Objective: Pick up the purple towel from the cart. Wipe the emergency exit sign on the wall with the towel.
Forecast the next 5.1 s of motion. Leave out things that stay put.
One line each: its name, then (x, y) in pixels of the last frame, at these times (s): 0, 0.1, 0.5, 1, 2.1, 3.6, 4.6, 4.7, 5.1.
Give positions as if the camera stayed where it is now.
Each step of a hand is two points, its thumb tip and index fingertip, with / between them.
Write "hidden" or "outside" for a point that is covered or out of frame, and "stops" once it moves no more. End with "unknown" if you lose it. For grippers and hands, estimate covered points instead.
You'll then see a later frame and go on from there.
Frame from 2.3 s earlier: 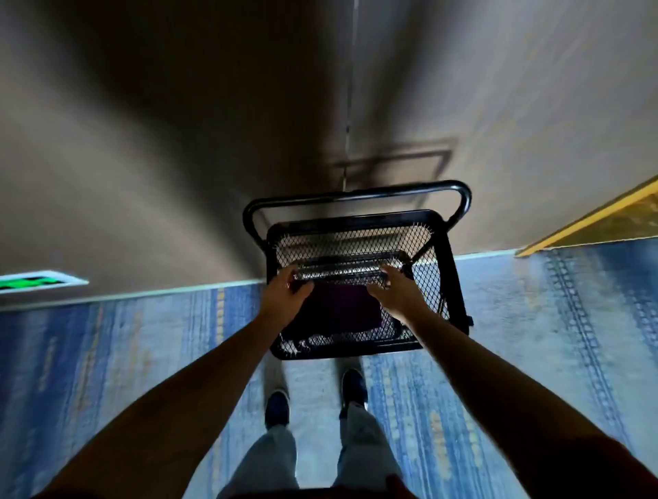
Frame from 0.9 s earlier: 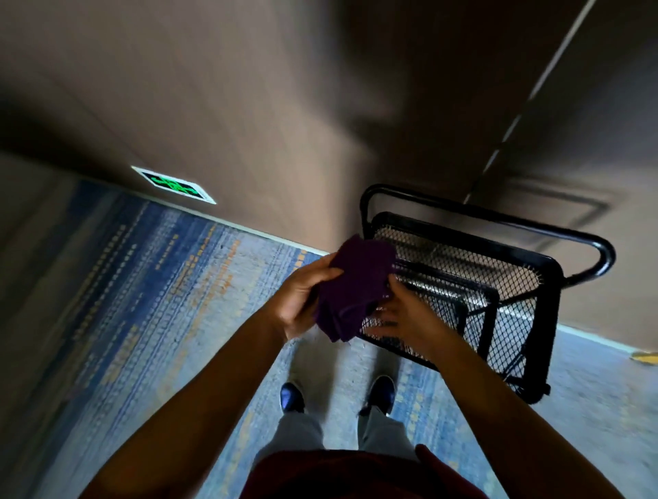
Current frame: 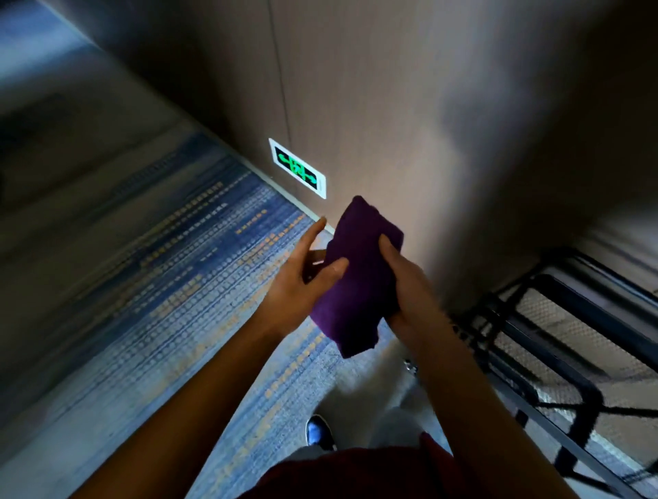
purple towel: (358, 276) (325, 277) (243, 209) (187, 147) (143, 36) (131, 35) (248, 147) (249, 155) (256, 165)
left hand: (344, 262)/(330, 222) (323, 261)/(307, 213) (234, 199)/(226, 168) (150, 94)/(149, 89) (134, 21)/(132, 0) (134, 21)/(160, 16) (258, 140)/(268, 137) (258, 148)/(270, 145) (264, 144)/(279, 143)
right hand: (375, 242)/(359, 245) (336, 238)/(336, 232) (234, 203)/(254, 164) (189, 138)/(176, 100) (160, 43)/(183, 40) (121, 18)/(148, 51) (243, 140)/(254, 160) (244, 150)/(255, 164) (255, 162)/(262, 173)

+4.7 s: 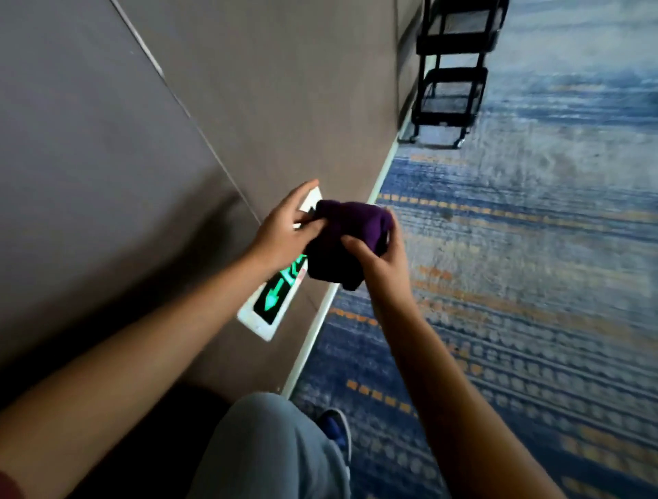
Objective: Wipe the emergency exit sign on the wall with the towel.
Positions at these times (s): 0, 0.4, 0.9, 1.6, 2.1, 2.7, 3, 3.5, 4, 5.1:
purple towel: (345, 242) (350, 248) (343, 228) (335, 203) (324, 182) (316, 206) (317, 184) (300, 220) (317, 191) (300, 217)
left hand: (321, 223)/(315, 183) (305, 215)/(296, 187) (275, 211)/(288, 177) (280, 202)/(290, 166) (275, 204)/(289, 171) (277, 203)/(293, 171) (276, 204)/(291, 171) (275, 206)/(291, 174) (270, 217)/(287, 184) (256, 235)/(276, 194)
right hand: (343, 243)/(367, 216) (349, 244)/(363, 231) (334, 224)/(356, 216) (333, 199)/(357, 185) (305, 191)/(315, 167) (307, 216)/(331, 186) (307, 193)/(320, 177) (285, 230)/(298, 212) (302, 197)/(315, 179) (285, 224)/(295, 210)

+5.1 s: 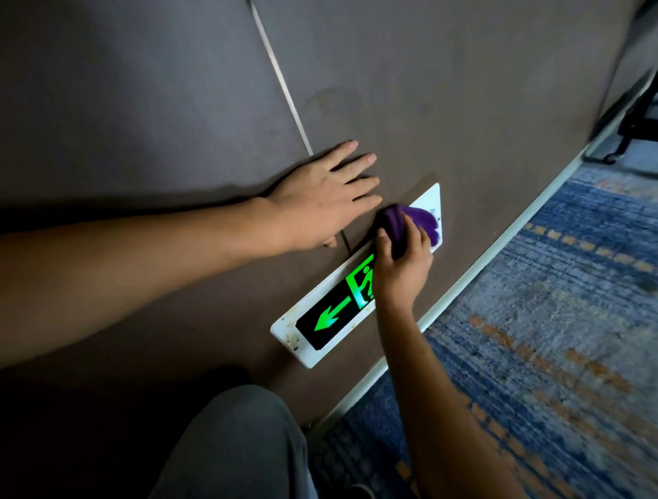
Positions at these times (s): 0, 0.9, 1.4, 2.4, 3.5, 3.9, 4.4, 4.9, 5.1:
purple towel: (405, 228) (386, 246) (327, 309) (314, 329) (303, 321) (305, 345) (304, 324) (327, 366) (321, 364)
left hand: (335, 237)/(379, 187) (312, 277)/(334, 214) (300, 280)/(336, 229) (292, 280)/(335, 227) (284, 285)/(316, 244) (283, 293)/(316, 253) (273, 296)/(311, 253) (296, 295)/(326, 249) (313, 293)/(341, 249)
right hand: (380, 233)/(401, 217) (371, 232)/(382, 221) (310, 299)/(327, 287) (293, 323)/(312, 308) (278, 319)/(297, 296) (282, 345)/(295, 331) (282, 320)/(303, 303) (304, 359)/(333, 345) (296, 357)/(332, 347)

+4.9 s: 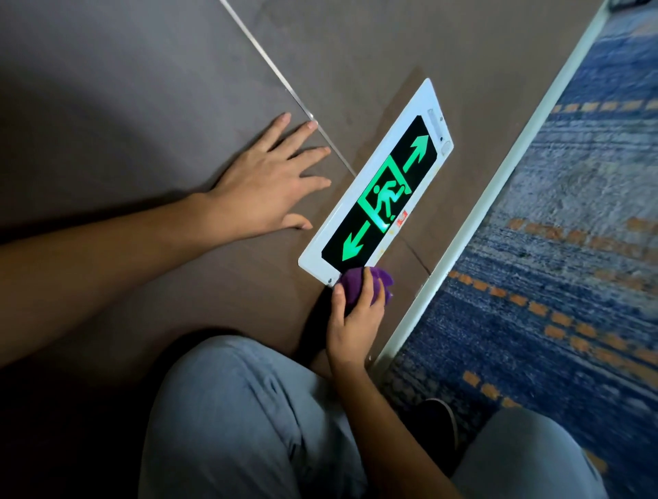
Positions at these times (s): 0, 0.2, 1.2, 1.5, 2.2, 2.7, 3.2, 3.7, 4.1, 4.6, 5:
purple towel: (364, 289) (359, 291) (383, 261) (394, 240) (414, 203) (450, 193) (424, 203) (443, 76) (446, 149) (439, 101) (401, 180)
left hand: (310, 222)/(326, 172) (326, 218)/(341, 169) (352, 196)/(371, 153) (358, 188)/(373, 142) (344, 185)/(371, 123) (366, 155)/(388, 86) (373, 147)/(397, 89) (373, 132)/(382, 67) (381, 144)/(398, 81) (376, 121)/(395, 52) (369, 124)/(389, 45)
right hand: (340, 286)/(365, 271) (333, 289)/(365, 274) (360, 262)/(392, 235) (380, 231)/(405, 207) (403, 190)/(418, 176) (449, 172)/(465, 166) (407, 211)/(427, 182) (413, 81)/(436, 58) (440, 133)/(454, 125) (431, 97)/(435, 82) (384, 189)/(386, 172)

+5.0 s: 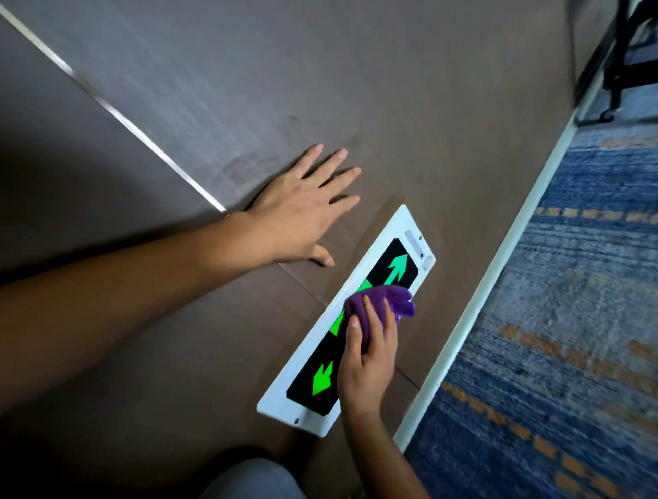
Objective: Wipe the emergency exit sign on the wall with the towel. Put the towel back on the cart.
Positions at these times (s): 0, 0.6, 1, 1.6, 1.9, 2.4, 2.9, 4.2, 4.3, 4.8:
purple towel: (376, 310) (406, 253) (356, 340) (411, 242) (362, 310) (328, 392) (394, 263) outside hidden hidden
left hand: (339, 258)/(359, 184) (326, 289)/(350, 222) (314, 316)/(345, 253) (318, 315)/(335, 258) (308, 309)/(331, 263) (304, 310)/(329, 273) (311, 308)/(337, 268) (536, 319)/(574, 341) (619, 325)/(636, 315) unknown
right hand: (357, 320)/(361, 297) (391, 255)/(391, 240) (332, 358)/(337, 331) (391, 241)/(399, 226) (341, 326)/(342, 304) (295, 414)/(310, 383) (373, 266)/(389, 247) outside unknown

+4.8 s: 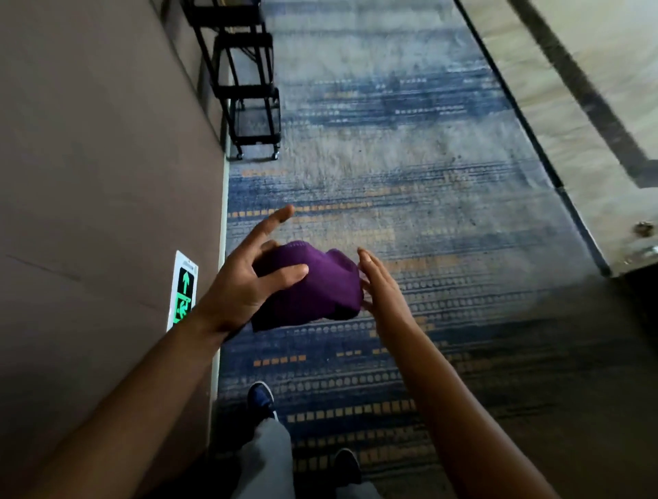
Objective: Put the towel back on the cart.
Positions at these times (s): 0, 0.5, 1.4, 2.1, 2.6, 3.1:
purple towel: (306, 286) (297, 173) outside outside outside outside
left hand: (305, 269)/(292, 208) (292, 148)/(274, 81) outside outside outside outside
right hand: (360, 253)/(351, 248) (375, 185)/(386, 158) outside outside outside outside

